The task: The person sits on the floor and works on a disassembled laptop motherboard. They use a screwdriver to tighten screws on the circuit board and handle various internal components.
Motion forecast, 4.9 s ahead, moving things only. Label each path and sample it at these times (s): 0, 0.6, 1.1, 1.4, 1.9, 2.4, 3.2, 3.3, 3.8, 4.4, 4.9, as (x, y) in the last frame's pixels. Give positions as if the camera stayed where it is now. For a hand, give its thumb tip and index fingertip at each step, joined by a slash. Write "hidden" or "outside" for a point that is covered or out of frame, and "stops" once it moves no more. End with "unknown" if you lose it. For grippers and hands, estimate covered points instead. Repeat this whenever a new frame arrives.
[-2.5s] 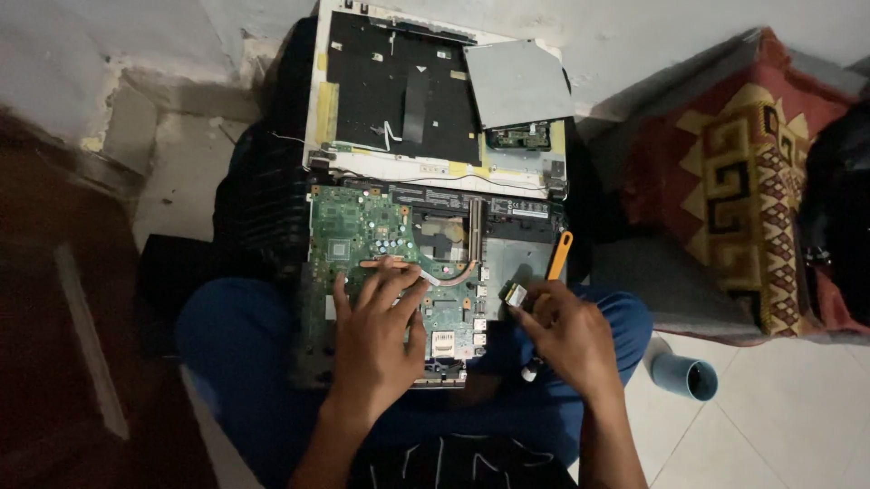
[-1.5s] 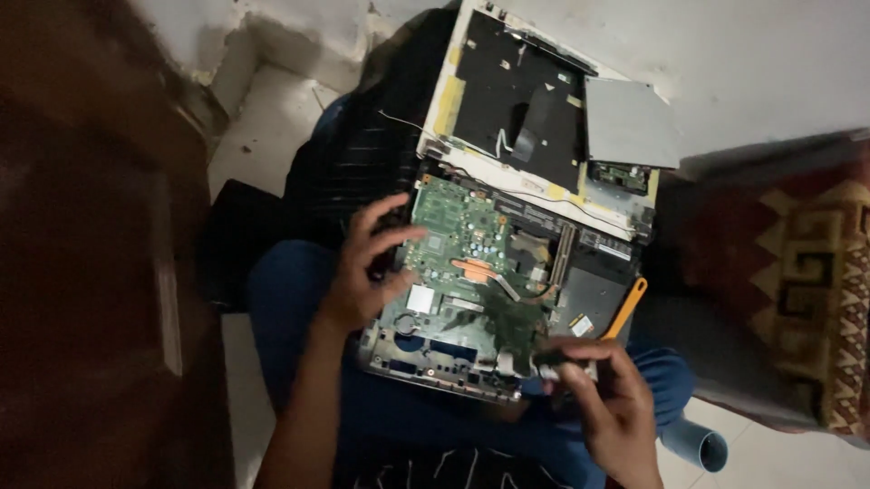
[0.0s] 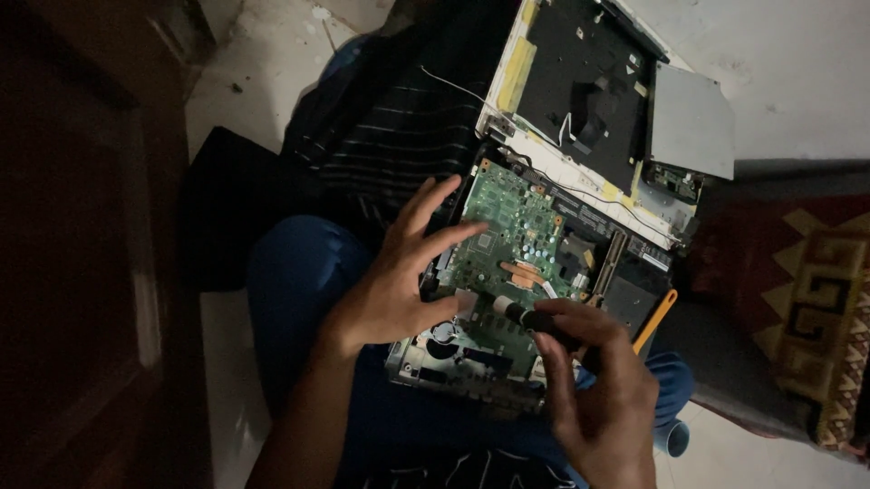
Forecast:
black and white precision screwdriver: (530, 319) (538, 321) (542, 323) (544, 324) (548, 326) (536, 326) (531, 336) (532, 332) (562, 347) (554, 332) (551, 327)
left hand: (480, 303)/(487, 231) (482, 299)/(497, 236) (483, 305)/(491, 227) (457, 272)/(444, 201) (373, 265)/(398, 217) (378, 264)/(403, 212) (378, 260)/(402, 208) (378, 260)/(403, 208) (386, 254)/(408, 205) (472, 303)/(438, 288) (490, 328)/(444, 294)
right hand: (539, 339)/(555, 326) (521, 344)/(528, 325) (548, 346)/(569, 335) (535, 326)/(562, 326) (539, 337)/(555, 330) (526, 330)/(539, 332) (517, 330)/(531, 335) (523, 331)/(531, 330) (527, 349)/(531, 330) (543, 335)/(567, 322) (542, 325)/(574, 328)

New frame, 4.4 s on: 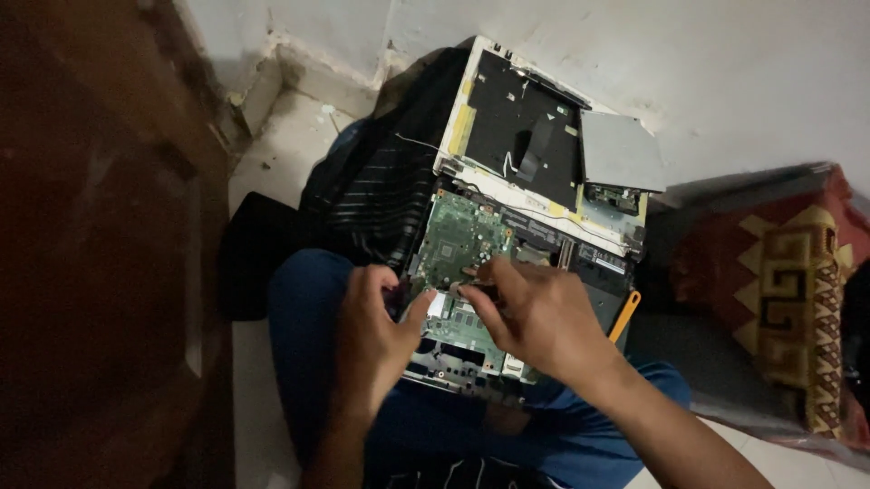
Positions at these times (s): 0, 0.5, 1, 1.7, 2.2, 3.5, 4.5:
left hand: (430, 297)/(403, 287) (447, 317)/(407, 291) (445, 307)/(413, 289) stops
right hand: (463, 295)/(483, 287) (463, 289)/(489, 291) (459, 286)/(484, 292) (470, 298)/(473, 283) (458, 299)/(481, 298) (480, 324)/(451, 302) (465, 286)/(458, 244)

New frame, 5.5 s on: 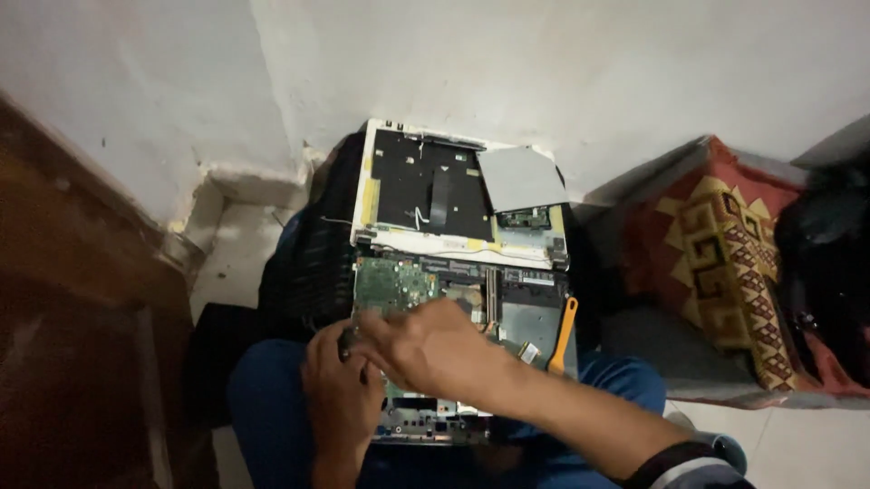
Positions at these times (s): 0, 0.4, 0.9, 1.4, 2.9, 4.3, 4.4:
black and white precision screwdriver: (349, 340) hidden hidden hidden hidden (383, 342) (380, 345)
left hand: (370, 366)/(368, 354) (365, 342)/(352, 334) (373, 335)/(355, 330) (382, 366)/(377, 349) (381, 351)/(377, 341) stops
right hand: (398, 314)/(412, 330) (351, 360)/(361, 349) (368, 351)/(362, 345) (361, 351)/(379, 330) (375, 353)/(385, 340) (381, 347)/(396, 328) (373, 344)/(399, 331)

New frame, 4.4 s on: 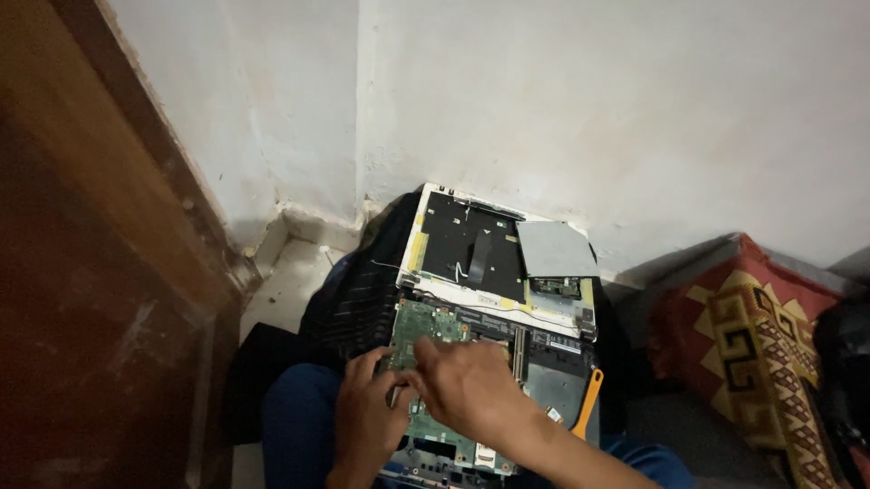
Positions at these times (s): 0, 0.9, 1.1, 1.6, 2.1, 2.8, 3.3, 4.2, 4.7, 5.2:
black and white precision screwdriver: (412, 378) (436, 363) (464, 364) (555, 367) (667, 474) (669, 478) (659, 477) (417, 406) (416, 408) (406, 411)
left hand: (408, 389)/(405, 382) (410, 384)/(410, 380) (425, 387)/(419, 381) (477, 400)/(463, 394) (583, 413)/(563, 402) (594, 415)/(577, 411) (426, 385)/(425, 378) (397, 430)/(386, 386) stops
right hand: (406, 376)/(430, 368) (431, 365)/(444, 355) (459, 360)/(467, 347) (573, 368)/(571, 361) (699, 484)/(688, 483) (691, 478)/(678, 481) (681, 481)/(675, 479) (419, 419)/(425, 403) (420, 419)/(427, 405) (409, 427)/(413, 409)

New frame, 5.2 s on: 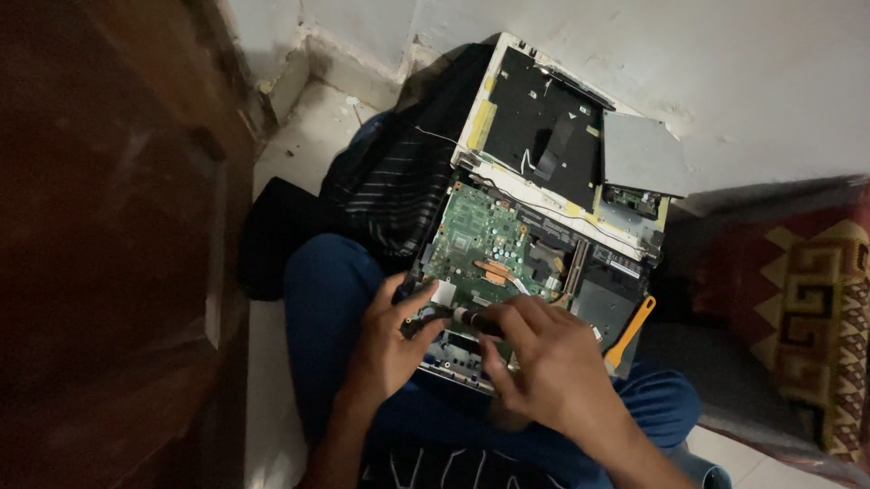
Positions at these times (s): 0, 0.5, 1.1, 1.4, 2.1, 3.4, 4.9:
black and white precision screwdriver: (478, 321) (473, 325) (454, 314) (444, 311) (446, 310) stops
left hand: (443, 326)/(436, 283) (438, 321)/(421, 280) (431, 309)/(430, 295) (430, 309)/(430, 294) (430, 306)/(416, 282) stops
right hand: (481, 339)/(486, 320) (484, 356)/(482, 332) (453, 316)/(473, 331) (470, 369)/(458, 326) (450, 324)/(460, 318) (458, 332)/(454, 313) (456, 327)/(465, 316)

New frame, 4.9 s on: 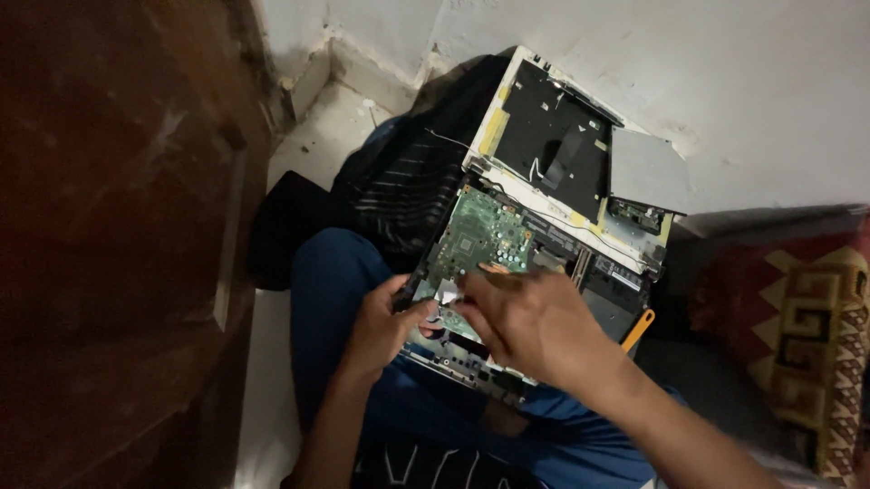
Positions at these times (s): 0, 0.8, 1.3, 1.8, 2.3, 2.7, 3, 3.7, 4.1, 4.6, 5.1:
black and white precision screwdriver: (457, 303) (475, 304) (504, 303) (593, 378) (663, 418) (658, 416) (652, 415) (648, 422) stops
left hand: (435, 302)/(425, 278) (435, 302)/(433, 283) (429, 298)/(429, 287) (534, 344)/(536, 328) (610, 366)/(593, 366) (622, 347)/(615, 342) (624, 350)/(620, 334) (465, 299)/(446, 286) (466, 294)/(445, 289) stops
right hand: (460, 315)/(469, 306) (464, 317)/(481, 306) (510, 311)/(516, 300) (617, 383)/(616, 381) (684, 426)/(680, 427) (677, 425)/(673, 428) (672, 422)/(666, 424) (673, 432)/(668, 439) stops

